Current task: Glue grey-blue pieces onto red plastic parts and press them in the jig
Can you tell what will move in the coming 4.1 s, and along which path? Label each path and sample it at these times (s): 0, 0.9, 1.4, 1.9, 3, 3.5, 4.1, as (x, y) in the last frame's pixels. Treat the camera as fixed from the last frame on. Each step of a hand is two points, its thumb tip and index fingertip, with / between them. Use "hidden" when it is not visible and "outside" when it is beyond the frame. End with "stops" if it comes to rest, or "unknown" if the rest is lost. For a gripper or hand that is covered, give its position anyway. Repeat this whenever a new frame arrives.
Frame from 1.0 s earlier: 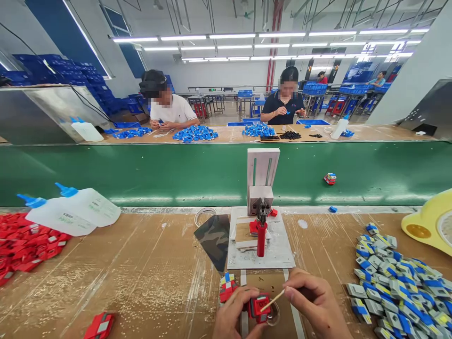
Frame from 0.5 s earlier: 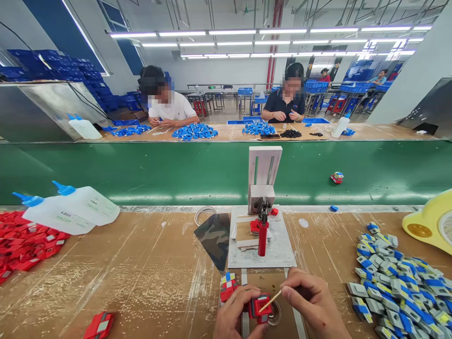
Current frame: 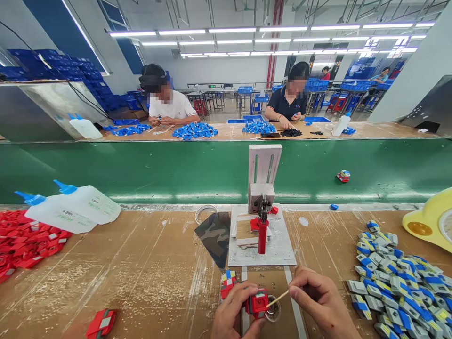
thin wooden glue stick: (278, 299) (270, 295) (279, 306) (276, 311) hidden hidden hidden
red press lever handle: (262, 237) (262, 237) (262, 237) (262, 237) (278, 236) (282, 245) (275, 256)
red plastic part: (257, 303) (262, 311) (245, 318) (228, 326) hidden hidden hidden
red part with grey-blue piece attached: (228, 284) (228, 284) (228, 284) (228, 284) (256, 222) (256, 224) (255, 226)
left hand: (260, 319)/(259, 291) (266, 328)/(262, 296) unknown
right hand: (288, 285)/(288, 300) (279, 284)/(278, 300) (279, 301)/(283, 311) (260, 252)/(259, 238) (269, 229)/(278, 249) (272, 243)/(281, 254) (265, 265)/(273, 264)

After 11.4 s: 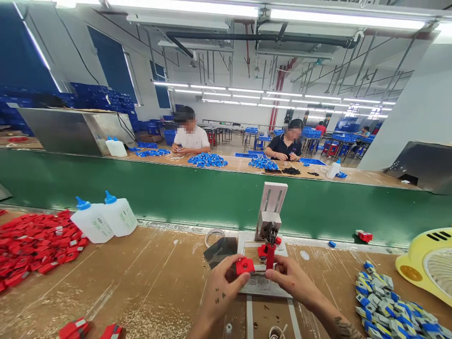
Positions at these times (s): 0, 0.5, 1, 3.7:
thin wooden glue stick: (283, 331) hidden hidden (279, 320)
red press lever handle: (270, 258) (292, 239) (294, 267) (270, 263)
red plastic part: (244, 267) (262, 252) stops
red part with grey-blue piece attached: (262, 251) (276, 256) hidden (365, 228)
left hand: (248, 275)/(248, 262) (264, 259)/(267, 251) (266, 258)/(270, 249) unknown
right hand: (265, 273)/(272, 272) (286, 224)/(297, 251) (283, 257)/(299, 280) (289, 309)/(285, 328)

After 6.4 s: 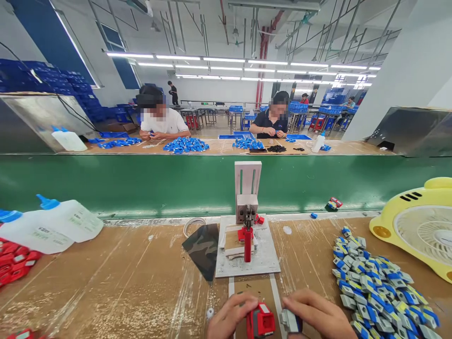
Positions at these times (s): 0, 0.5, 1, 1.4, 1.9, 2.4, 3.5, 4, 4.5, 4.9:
thin wooden glue stick: hidden hidden hidden hidden hidden hidden (260, 305) (260, 305) (260, 315) (266, 293)
red press lever handle: (247, 247) (247, 247) (247, 247) (248, 259) (262, 252) (264, 257) (247, 246) stops
red plastic part: hidden (255, 316) (259, 300) (223, 243) (245, 235) (245, 237) (241, 235) stops
red plastic part: hidden hidden hidden hidden hidden hidden hidden hidden (221, 314) (241, 304)

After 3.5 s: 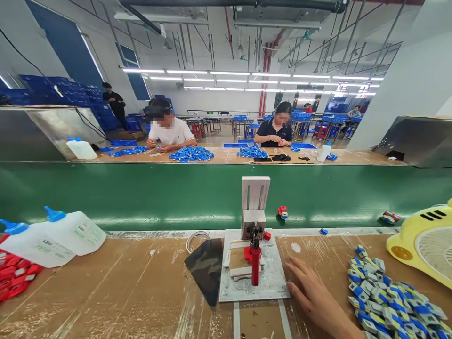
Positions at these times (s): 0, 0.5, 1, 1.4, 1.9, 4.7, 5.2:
thin wooden glue stick: (272, 335) (272, 335) outside (279, 329) (264, 331) hidden hidden
red plastic part: hidden hidden outside (248, 338) outside hidden outside
right hand: (288, 280)/(283, 263) (284, 328)/(278, 330) (275, 336)/outside (289, 319)/(286, 336) (274, 318)/(271, 338) outside outside

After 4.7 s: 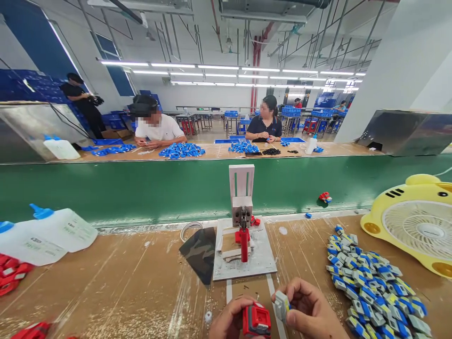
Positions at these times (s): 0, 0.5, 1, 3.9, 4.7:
thin wooden glue stick: hidden hidden hidden (256, 306) (259, 319)
red plastic part: hidden (251, 312) (255, 301) (238, 238) (238, 238)
red plastic parts: hidden hidden hidden (203, 308) (211, 301)
grey-blue plastic piece: (282, 306) (264, 311) hidden hidden hidden
right hand: (292, 317)/(288, 304) (263, 334)/(253, 308) (255, 306)/(244, 277) (261, 301)/(254, 295) (261, 306)/(261, 319)

